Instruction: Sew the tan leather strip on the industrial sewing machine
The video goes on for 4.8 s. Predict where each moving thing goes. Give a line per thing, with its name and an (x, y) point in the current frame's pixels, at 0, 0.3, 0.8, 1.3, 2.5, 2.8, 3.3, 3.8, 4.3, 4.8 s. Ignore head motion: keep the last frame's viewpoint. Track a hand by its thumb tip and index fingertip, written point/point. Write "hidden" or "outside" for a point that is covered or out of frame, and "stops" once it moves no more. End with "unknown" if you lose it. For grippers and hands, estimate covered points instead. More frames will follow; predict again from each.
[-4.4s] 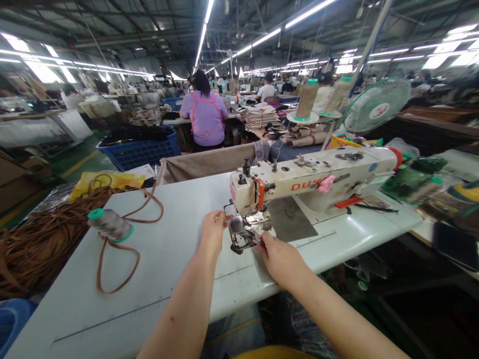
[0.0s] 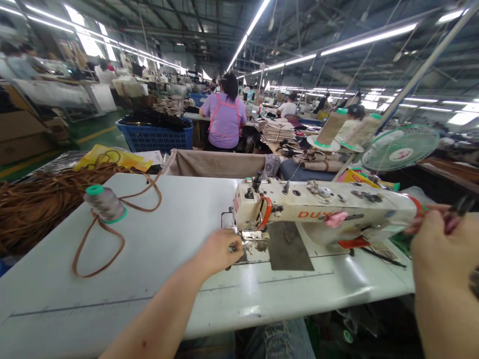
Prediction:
pink thread snips: (457, 214) (280, 259) (242, 246) (233, 247) (314, 254) (326, 254) (329, 260) stops
left hand: (240, 250)/(241, 252) (229, 238)/(233, 232) (220, 230)/(222, 231) (225, 231)/(227, 229) (219, 218)/(216, 220) (223, 231)/(224, 231) (206, 221)/(203, 212) (279, 264)/(282, 254) (277, 250)/(276, 254) (270, 261)/(283, 259)
right hand: (430, 209)/(423, 207) (278, 262)/(276, 267) (243, 253)/(249, 255) (232, 250)/(238, 249) (323, 260)/(319, 261) (334, 260)/(333, 257) (304, 271)/(303, 261) (309, 278)/(298, 262) stops

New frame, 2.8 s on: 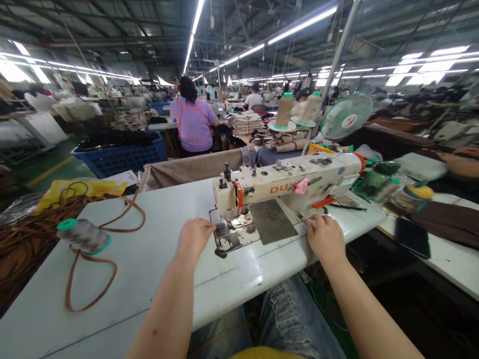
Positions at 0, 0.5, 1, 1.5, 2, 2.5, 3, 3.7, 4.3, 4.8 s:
tan leather strip: hidden hidden hidden hidden hidden hidden hidden (227, 331) (250, 322) (227, 289)
left hand: (214, 226)/(214, 227) (195, 222)/(190, 215) (268, 239)/(269, 230) (265, 229)/(265, 232) (260, 239)/(271, 234) (232, 269)/(242, 259) (219, 296)/(221, 289) (198, 332)/(201, 324) (245, 353)/(243, 355) outside/(148, 355)
right hand: (311, 221)/(311, 219) (288, 237)/(287, 230) (294, 242)/(284, 232) (294, 243)/(285, 234) (294, 244)/(285, 233) (281, 293)/(264, 274) (301, 301)/(291, 305) (238, 340)/(235, 343) (265, 290)/(257, 293) (286, 251)/(285, 245)

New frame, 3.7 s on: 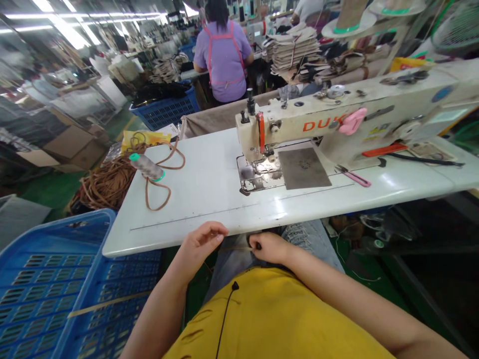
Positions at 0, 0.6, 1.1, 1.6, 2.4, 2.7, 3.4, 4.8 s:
tan leather strip: (249, 245) (264, 239) (244, 211) (206, 237) (275, 228) (267, 216) (262, 210) (270, 213)
left hand: (223, 235)/(227, 232) (257, 254)/(256, 256) (172, 236)/(186, 230) (13, 288)/(79, 274) (258, 199)/(282, 210) (255, 191)/(257, 189) (235, 180)/(238, 179) (253, 189)/(253, 193)
right hand: (257, 252)/(254, 253) (282, 223)/(274, 223) (312, 194)/(312, 189) (323, 185)/(323, 182) (268, 224)/(261, 220) (278, 242)/(271, 234) (286, 240)/(279, 241) (288, 227)/(288, 233)

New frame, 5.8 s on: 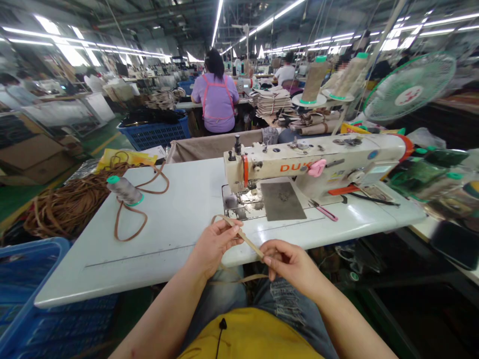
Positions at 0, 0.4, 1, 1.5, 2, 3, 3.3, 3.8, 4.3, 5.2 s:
tan leather strip: (251, 244) (245, 247) (241, 240) (242, 240) (242, 234) stops
left hand: (243, 225)/(241, 224) (242, 225)/(241, 225) (240, 227)/(239, 212) (230, 198)/(231, 201) (233, 194)/(234, 193) (234, 192)/(236, 190) (233, 193)/(234, 189) (234, 193)/(235, 189) (230, 192)/(228, 182) (219, 187)/(212, 178)
right hand: (262, 259)/(260, 252) (256, 268)/(252, 267) (248, 258)/(247, 261) (244, 229)/(236, 223) (243, 220)/(237, 213) (243, 220)/(238, 211) (244, 219)/(237, 211) (244, 219)/(237, 210) (239, 216)/(238, 214) (242, 219)/(240, 215)

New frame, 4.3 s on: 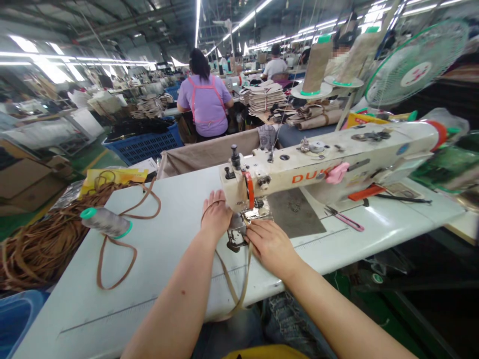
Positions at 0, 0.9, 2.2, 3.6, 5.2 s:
tan leather strip: (249, 255) (252, 255) (253, 266) (252, 262) (241, 295)
left hand: (230, 206)/(227, 194) (217, 202)/(208, 192) (254, 338)/(261, 338) (207, 233)/(214, 215) (223, 278)/(222, 278)

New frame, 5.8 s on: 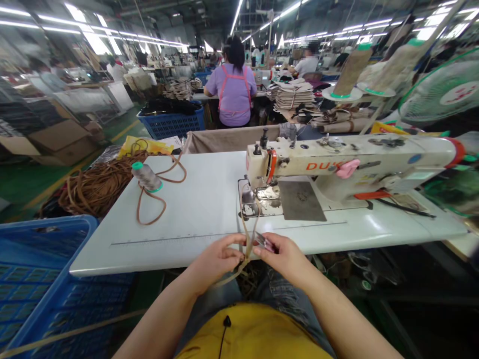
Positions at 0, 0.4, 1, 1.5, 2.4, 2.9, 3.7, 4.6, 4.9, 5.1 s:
pink thread snips: (263, 242) (257, 241) (255, 253) (251, 251) (296, 226) (346, 189) (332, 178) stops
tan leather strip: (249, 251) (247, 254) (248, 250) (250, 246) (252, 246) (252, 246) (269, 233) (273, 243) stops
left hand: (241, 265)/(250, 243) (245, 269)/(246, 266) (243, 256)/(246, 261) (247, 258)/(248, 265) (192, 227)/(190, 225) (222, 240)/(223, 240) (274, 258)/(275, 256) (280, 292)/(277, 294) (285, 306)/(283, 305) (288, 308)/(281, 309)
right hand: (254, 247)/(258, 248) (245, 243)/(256, 250) (260, 255)/(262, 258) (260, 254)/(260, 258) (300, 229)/(296, 234) (339, 194)/(338, 193) (276, 227)/(265, 214) (261, 223)/(255, 214) stops

